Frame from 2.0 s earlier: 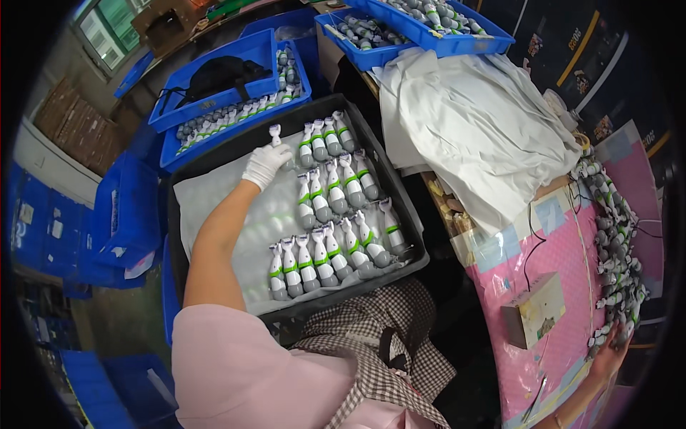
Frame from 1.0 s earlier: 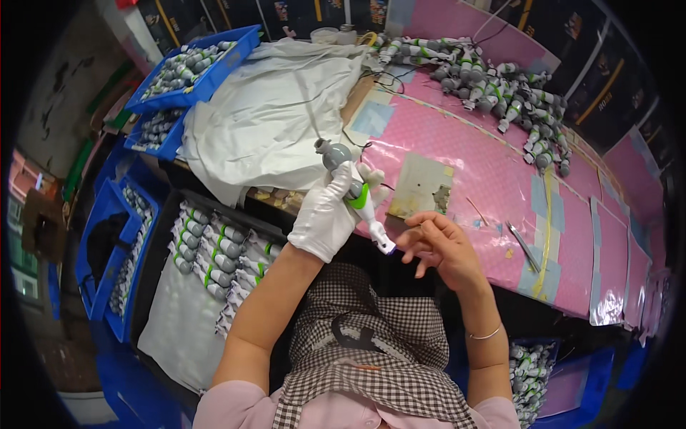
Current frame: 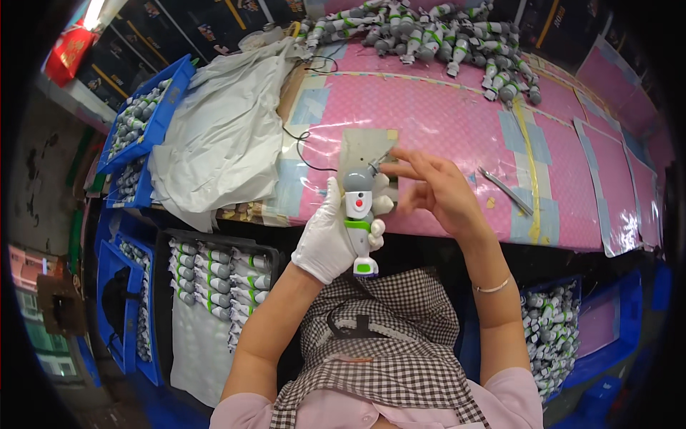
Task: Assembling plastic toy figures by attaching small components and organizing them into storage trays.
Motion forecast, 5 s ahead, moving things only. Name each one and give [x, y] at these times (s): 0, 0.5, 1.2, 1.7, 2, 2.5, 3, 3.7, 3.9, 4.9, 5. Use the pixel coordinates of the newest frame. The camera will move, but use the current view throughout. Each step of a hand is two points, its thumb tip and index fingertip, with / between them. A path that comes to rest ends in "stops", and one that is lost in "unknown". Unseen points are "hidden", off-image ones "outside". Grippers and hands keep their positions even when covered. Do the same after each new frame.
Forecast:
white and green toy arm: [359, 220] [369, 242] [355, 232] [413, 240] [415, 242] [419, 239] [420, 239] [416, 250] stops
slim metal hand tool: [506, 191] [506, 191] [506, 191] [481, 202] [455, 258] [457, 265] [455, 270] [439, 251] [433, 256] stops
left hand: [327, 177]/[377, 178] [346, 201]/[399, 212] [323, 204]/[372, 231] [398, 214]/[430, 225] [405, 220]/[429, 229] [408, 227]/[426, 223] [410, 231]/[424, 227] [402, 241]/[420, 243] stops
right hand: [411, 157]/[393, 157] [439, 153]/[422, 149] [474, 164]/[484, 157] [489, 213]/[485, 202] [438, 263]/[436, 244] [437, 260]/[438, 244] [437, 263]/[439, 246] [446, 265]/[447, 249] [439, 269]/[440, 252] [435, 266]/[437, 251] [434, 265]/[436, 250]

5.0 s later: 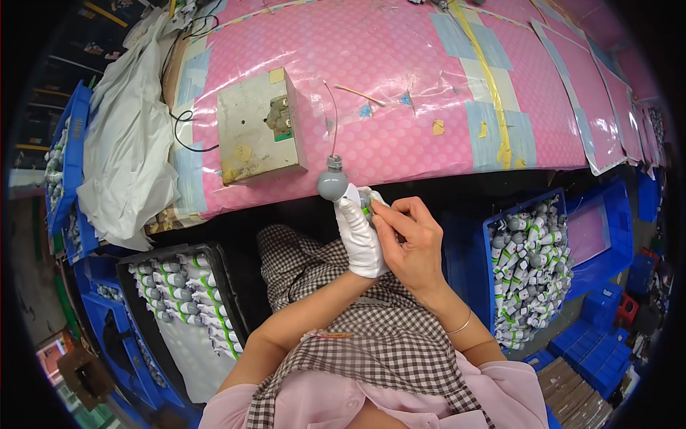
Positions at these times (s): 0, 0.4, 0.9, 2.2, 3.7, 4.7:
slim metal hand tool: [372, 211] [370, 211] [369, 208] [368, 206] [366, 205] [392, 178]
right hand: [379, 220]/[377, 202] [381, 223]/[379, 206] [377, 220]/[375, 202] [376, 218]/[374, 200] [376, 220]/[374, 202] [404, 193]/[403, 176]

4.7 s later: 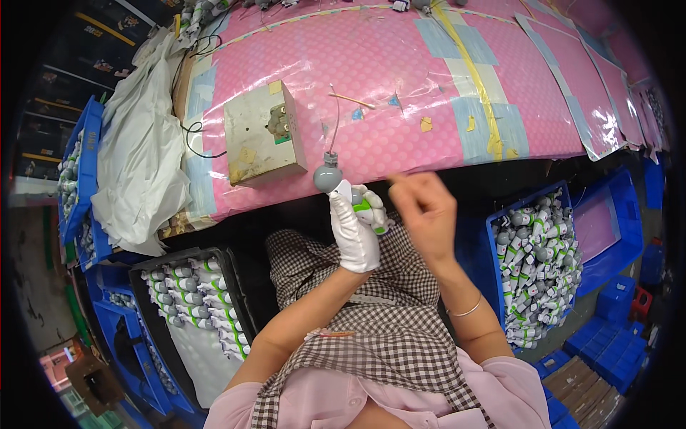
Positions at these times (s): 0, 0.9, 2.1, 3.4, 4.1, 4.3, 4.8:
white and green toy arm: [354, 201] [307, 221] [259, 196] hidden hidden hidden hidden
white and green toy arm: hidden hidden hidden outside [334, 20] [277, 107] [270, 179]
slim metal hand tool: [386, 178] [458, 89] stops
left hand: [327, 195]/[358, 192] [296, 204]/[321, 202] [245, 170]/[269, 164] [172, 331]/[162, 323] [226, 103]/[245, 84] [239, 83]/[270, 67] [223, 147]/[272, 132]
right hand: [396, 190]/[394, 174] [367, 108]/[348, 106] [298, 118]/[312, 122] outside [369, 63]/[366, 39] [323, 195]/[298, 162] [312, 104]/[301, 103]

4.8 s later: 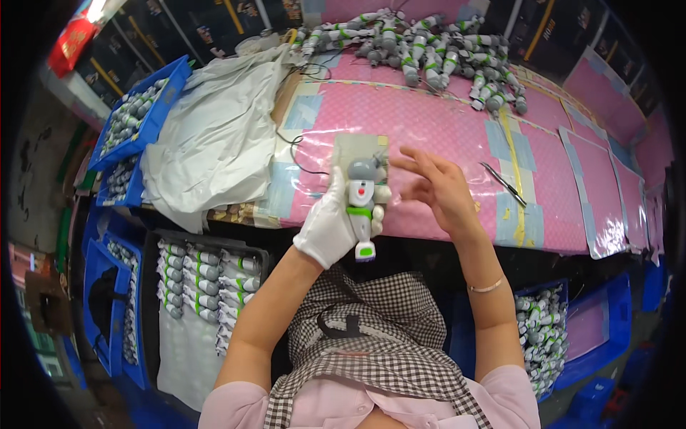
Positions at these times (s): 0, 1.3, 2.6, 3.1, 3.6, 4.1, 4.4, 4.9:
white and green toy arm: [361, 208] [360, 220] [193, 325] [194, 322] [246, 391] hidden hidden hidden
left hand: [334, 167]/[376, 174] [365, 195]/[377, 200] [170, 315]/[189, 308] [172, 312]/[189, 306] [244, 396]/[241, 390] [250, 387]/[251, 382] [226, 345]/[226, 337] [384, 139]/[389, 97]
right hand: [413, 165]/[401, 161] [396, 177]/[398, 179] [411, 106]/[403, 96] [416, 110]/[407, 101] [421, 110]/[412, 102] [437, 103]/[435, 97] [410, 86]/[413, 73] [443, 116]/[415, 121]

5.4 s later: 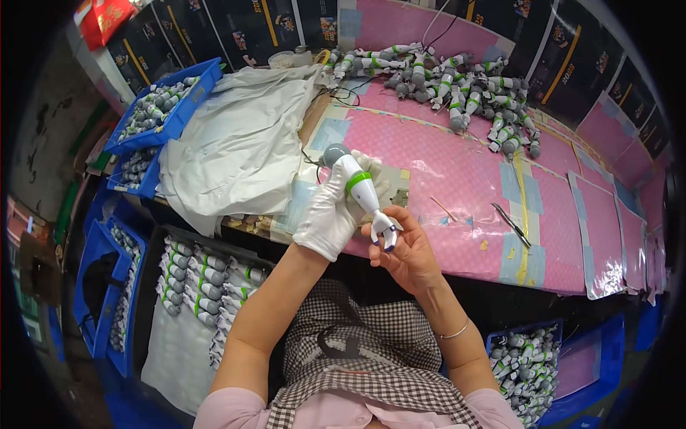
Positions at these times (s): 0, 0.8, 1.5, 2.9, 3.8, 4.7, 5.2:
white and green toy arm: [360, 187] [380, 266] [372, 264] [350, 211] [352, 217] [194, 250] [150, 308]
thin wooden stick: [443, 209] hidden hidden [438, 202] [373, 218] [447, 205] [450, 207]
left hand: [338, 163]/[354, 155] [363, 222]/[401, 238] [391, 263]/[386, 260] [338, 207]/[336, 196] [352, 210]/[346, 205] [196, 240]/[202, 242] [166, 314]/[170, 310]
right hand: [397, 236]/[384, 207] [448, 188]/[437, 179] [422, 206]/[417, 207] [449, 204]/[454, 206] [379, 228]/[380, 221] [461, 204]/[463, 197] [487, 191]/[488, 179]

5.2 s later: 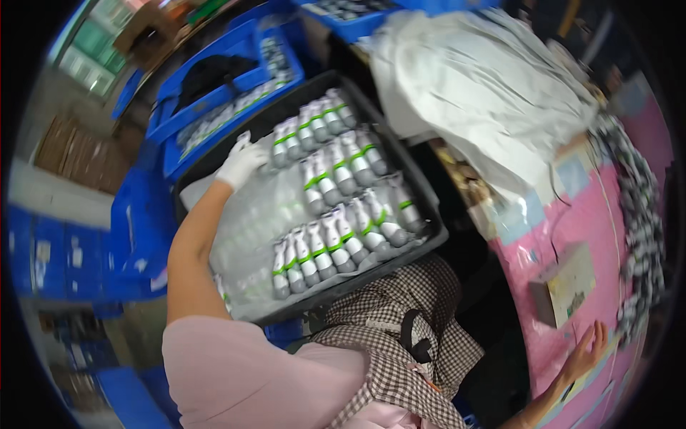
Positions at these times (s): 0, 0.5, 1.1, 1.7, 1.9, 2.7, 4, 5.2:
white and green toy arm: hidden hidden [616, 265] [574, 258] [581, 268] [528, 301] [529, 301] [520, 302]
left hand: [258, 165]/[265, 163] [276, 160]/[284, 147] [553, 227]/[588, 218] [584, 225]/[588, 225] [586, 239]/[590, 237] [555, 249]/[561, 293] [561, 297]/[555, 304] [552, 299]/[547, 302]
right hand: [591, 330]/[597, 323] [620, 300]/[625, 296] [627, 301]/[619, 288] [561, 323]/[565, 293] [567, 330]/[571, 296] [594, 305]/[587, 288] [565, 297]/[555, 303] [568, 300]/[560, 305]

